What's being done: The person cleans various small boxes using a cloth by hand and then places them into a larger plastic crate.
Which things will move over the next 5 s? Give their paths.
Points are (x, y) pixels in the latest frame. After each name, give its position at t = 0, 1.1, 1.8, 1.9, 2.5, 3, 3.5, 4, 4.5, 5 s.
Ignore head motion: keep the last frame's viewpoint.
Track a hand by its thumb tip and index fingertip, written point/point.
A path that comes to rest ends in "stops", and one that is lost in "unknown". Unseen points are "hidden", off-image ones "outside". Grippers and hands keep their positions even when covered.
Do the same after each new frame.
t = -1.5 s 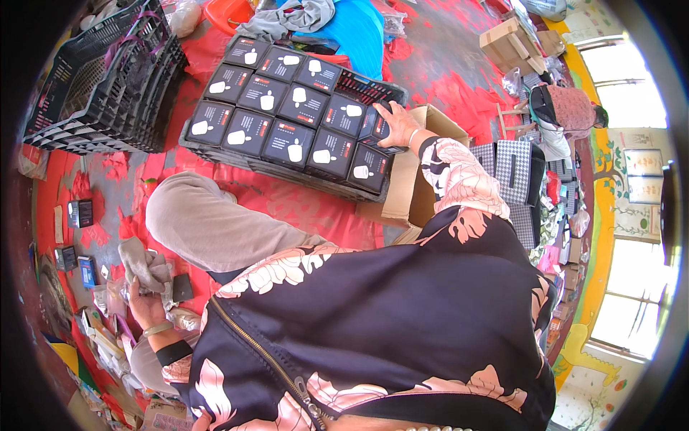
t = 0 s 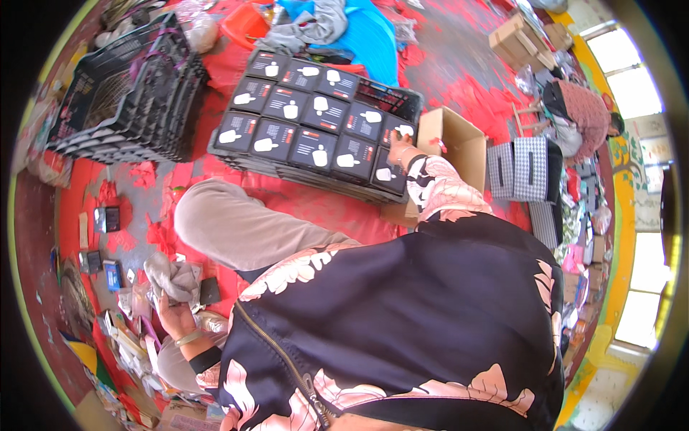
black light bulb box: (398, 131) hidden hidden hidden hidden (347, 135) stops
black light bulb box: (107, 219) (107, 219) (109, 206) (111, 204) (122, 210) (125, 267) (148, 339) (127, 315) (144, 311) (121, 313)
light gray cloth: (172, 278) (140, 294) (124, 218) (126, 214) (127, 208) (89, 193) (114, 327) (76, 240) (90, 325) (79, 204)
left hand: (164, 288)/(163, 278) (116, 281)/(107, 278) (115, 217)/(96, 214) (119, 217)/(100, 211) (119, 223)/(117, 225) (126, 302)/(108, 281) (146, 366)/(124, 329) (142, 352)/(123, 331) (136, 338)/(128, 315) (136, 355)/(124, 329)
right hand: (400, 155)/(399, 131) (139, 284)/(133, 279) (118, 184)/(126, 195) (120, 181)/(129, 193) (121, 169)/(126, 179) (91, 157)/(84, 168) (94, 325)/(92, 328) (68, 222)/(70, 231) (99, 324)/(95, 322) (72, 150)/(58, 184)

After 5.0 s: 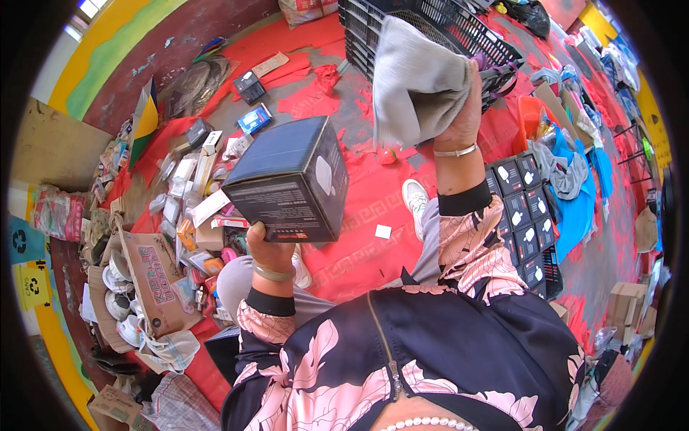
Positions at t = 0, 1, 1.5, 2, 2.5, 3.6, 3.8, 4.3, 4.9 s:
black light bulb box: (289, 181) (247, 166) (303, 196) (335, 178) (295, 157) (320, 182) (317, 180) (350, 223) (309, 206)
light gray cloth: (415, 86) (385, 127) (315, 147) (358, 133) (357, 147) (386, 130) (414, 118) (340, 183) (368, 144)
left hand: (254, 226)/(269, 192) (212, 216)/(229, 174) (275, 228)/(279, 187) (283, 210)/(273, 163) (274, 189)/(286, 162) (320, 214)/(276, 161) (327, 224)/(268, 167) (325, 247)/(302, 178) (288, 255)/(256, 171)
right hand: (470, 63)/(432, 51) (391, 98)/(380, 100) (328, 141)/(305, 133) (345, 135)/(328, 131) (364, 116)/(353, 115) (398, 92)/(387, 92) (442, 79)/(423, 73) (330, 170)/(313, 170) (350, 141)/(331, 141)

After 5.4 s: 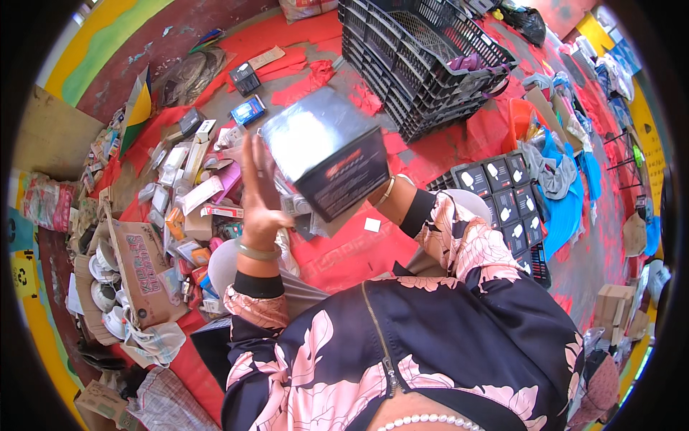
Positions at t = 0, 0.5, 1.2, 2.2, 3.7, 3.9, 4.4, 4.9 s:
black light bulb box: (325, 153) (311, 156) (333, 199) (294, 188) (289, 153) (289, 154) (299, 184) (352, 200)
light gray cloth: (328, 221) (350, 115) (319, 152) (317, 169) (346, 125) (345, 128) (311, 142) (335, 130)
left hand: (290, 225)/(243, 136) (315, 199)/(255, 140) (332, 221)/(301, 159) (299, 207)/(261, 155) (306, 184)/(253, 151) (309, 192)/(244, 153) (323, 211)/(292, 159) (332, 235)/(314, 161)
right hand: (346, 134)/(325, 134) (360, 113)/(345, 110) (320, 148)/(313, 140) (340, 171)/(318, 159) (339, 140)/(333, 128) (337, 150)/(333, 137) (339, 172)/(321, 142) (344, 135)/(345, 132)

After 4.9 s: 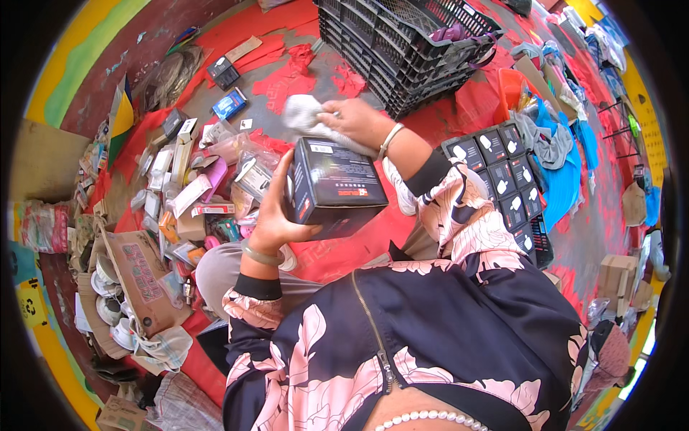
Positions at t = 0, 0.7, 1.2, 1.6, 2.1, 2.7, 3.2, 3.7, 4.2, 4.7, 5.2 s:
black light bulb box: (334, 187) (270, 168) (252, 169) (225, 153) (237, 148) (272, 111) (283, 97) (216, 133) (232, 157) (254, 183) (237, 162)
light gray cloth: (312, 116) (342, 77) (233, 113) (332, 160) (288, 138) (293, 172) (329, 66) (240, 160) (348, 64) (241, 139) (342, 122)
left hand: (316, 227)/(291, 151) (230, 203)/(248, 165) (219, 185)/(256, 147) (194, 193)/(221, 151) (204, 184)/(225, 145) (203, 181)/(213, 156) (247, 169)/(233, 141) (193, 183)/(212, 149) (189, 197)/(213, 156) (228, 180)/(251, 155) (210, 191)/(238, 155)
right hand: (321, 120)/(323, 117) (346, 67)/(338, 59) (270, 136)/(249, 117) (346, 138)/(326, 143) (301, 109)/(284, 90) (327, 109)/(295, 100) (318, 123)/(330, 63) (288, 175)/(274, 137) (371, 46)/(367, 29) (264, 161)/(245, 128) (340, 69)/(322, 77)

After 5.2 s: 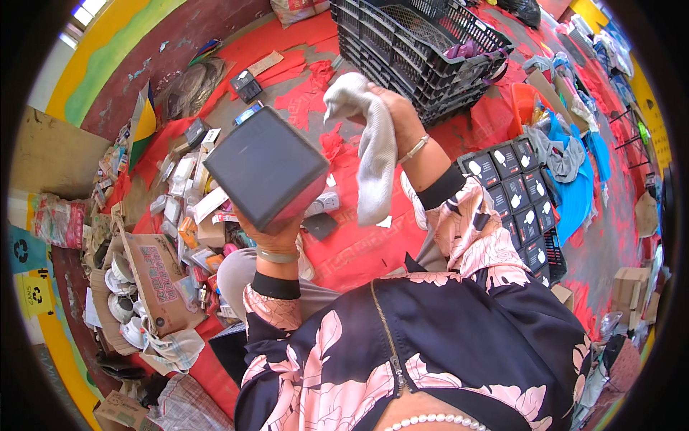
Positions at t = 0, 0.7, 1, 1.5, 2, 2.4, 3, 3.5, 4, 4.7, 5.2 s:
black light bulb box: (266, 168) (260, 177) (253, 179) (288, 175) (326, 172) (383, 187) (408, 170) (387, 168) (398, 198) (594, 229) (565, 267)
light gray cloth: (366, 135) (305, 148) (302, 142) (334, 209) (336, 212) (338, 215) (368, 226) (367, 247) (369, 249) (349, 208) (346, 209)
right hand: (365, 85)/(348, 92) (302, 147)/(290, 132) (321, 158)/(316, 150) (327, 183)/(324, 179) (376, 187)/(381, 109) (421, 177)/(397, 133) (459, 164)/(415, 158) (446, 157)/(395, 162) (412, 222)/(424, 121) (603, 244)/(602, 237) (574, 258)/(573, 271)

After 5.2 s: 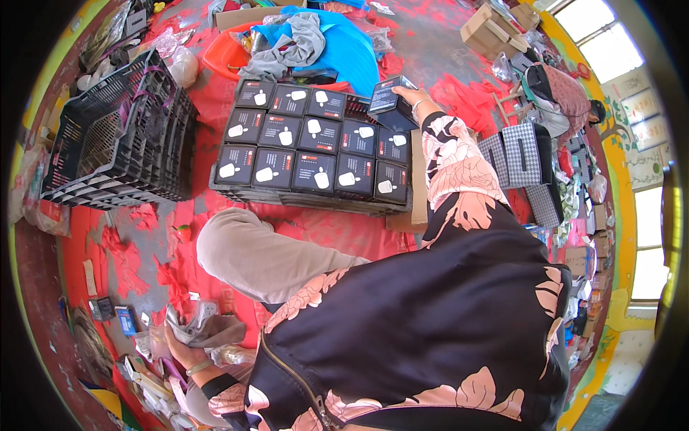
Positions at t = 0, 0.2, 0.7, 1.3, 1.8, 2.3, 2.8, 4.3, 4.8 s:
black light bulb box: (394, 102) (383, 102) (388, 107) (386, 107) (379, 112) (371, 104) (352, 111) (351, 117) (355, 110)
light gray cloth: (207, 326) (211, 334) (214, 333) (217, 333) (218, 347) (218, 333) (221, 335) (210, 339) (201, 350)
left hand: (165, 328)/(169, 317) (170, 331)/(176, 322) (175, 327)/(181, 319) (180, 328)/(184, 323) (179, 341)/(184, 334) (179, 325)/(185, 321) (183, 328)/(188, 323) (173, 326)/(179, 321) (163, 343)/(169, 335)
right hand: (390, 90)/(406, 94) (379, 96)/(411, 87) (382, 101)/(411, 95) (378, 103)/(409, 95) (374, 109)/(402, 102) (367, 99)/(393, 96) (340, 106)/(373, 99) (361, 107)/(367, 118) (400, 105)/(407, 96)

